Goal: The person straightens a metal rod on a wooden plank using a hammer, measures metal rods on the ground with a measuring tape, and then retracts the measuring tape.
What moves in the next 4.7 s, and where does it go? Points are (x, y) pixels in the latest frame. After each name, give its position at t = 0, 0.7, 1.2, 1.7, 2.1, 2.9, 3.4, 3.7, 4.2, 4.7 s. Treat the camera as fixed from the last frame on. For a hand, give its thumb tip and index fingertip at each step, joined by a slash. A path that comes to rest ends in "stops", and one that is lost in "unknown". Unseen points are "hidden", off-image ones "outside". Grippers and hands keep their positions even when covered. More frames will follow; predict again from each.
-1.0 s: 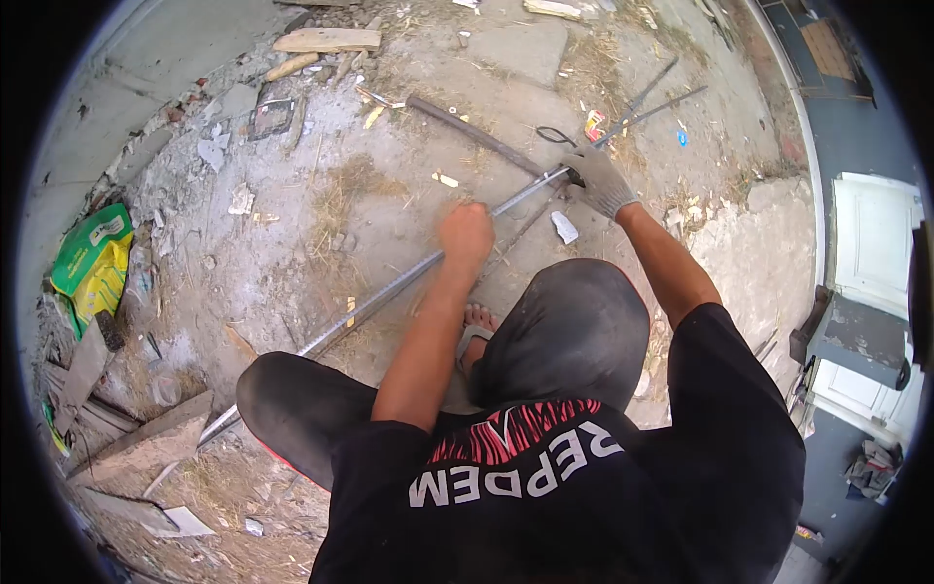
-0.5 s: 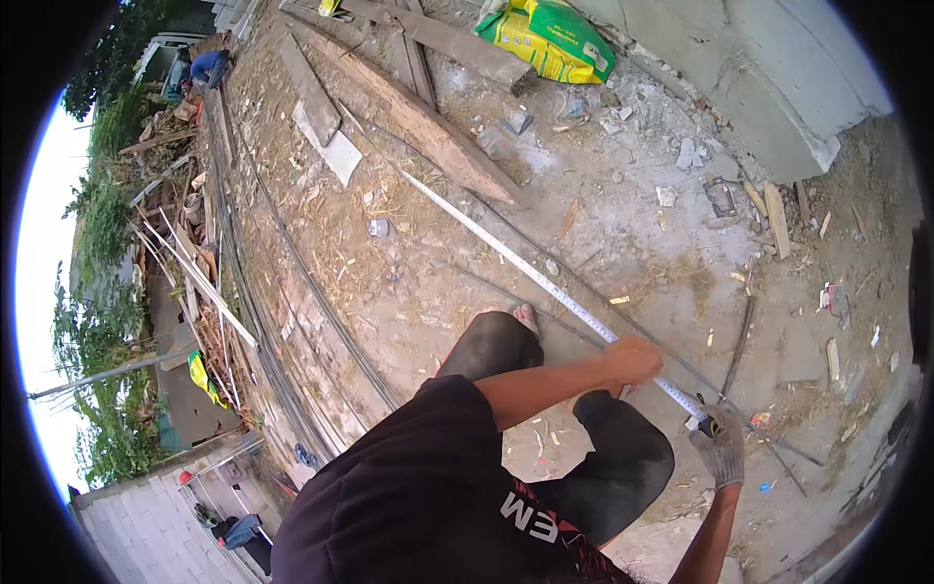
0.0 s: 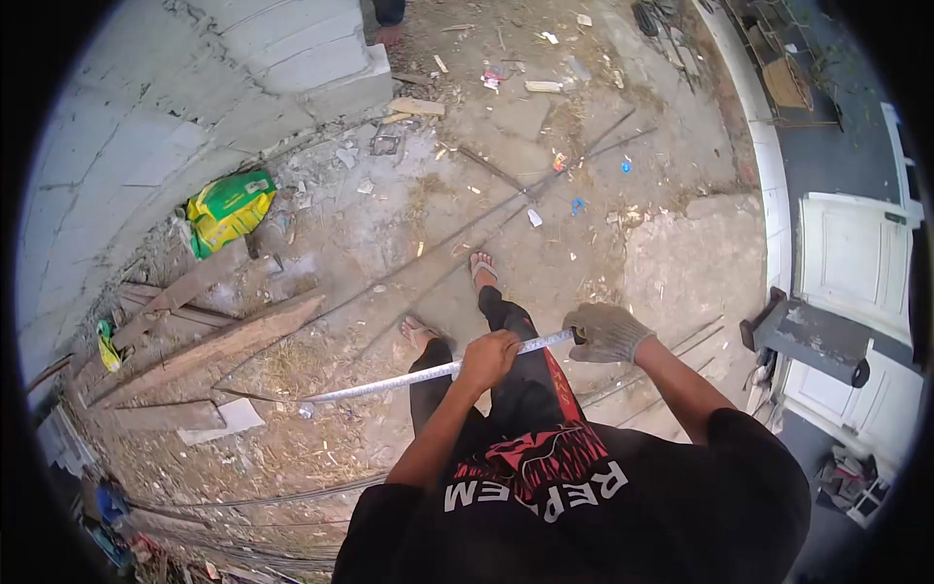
black and yellow tape measure: (579, 336) (663, 471) (675, 465) (685, 460) (692, 456) (733, 463) (762, 468) (758, 472) (757, 500) (763, 491)
left hand: (520, 346)/(517, 343) (644, 459)/(638, 454) (662, 471)/(658, 465) (691, 421)/(685, 411) (688, 436)/(684, 431) (735, 444)/(733, 440) (768, 446)/(765, 444) (758, 466)/(757, 463) (759, 494)/(757, 491) (763, 494)/(760, 488)
right hand: (580, 353)/(581, 336) (666, 481)/(676, 467) (682, 498)/(683, 486) (701, 463)/(707, 443) (697, 469)/(704, 459) (742, 469)/(742, 465) (771, 467)/(767, 469) (766, 472)/(760, 472) (762, 501)/(759, 497) (767, 492)/(765, 489)

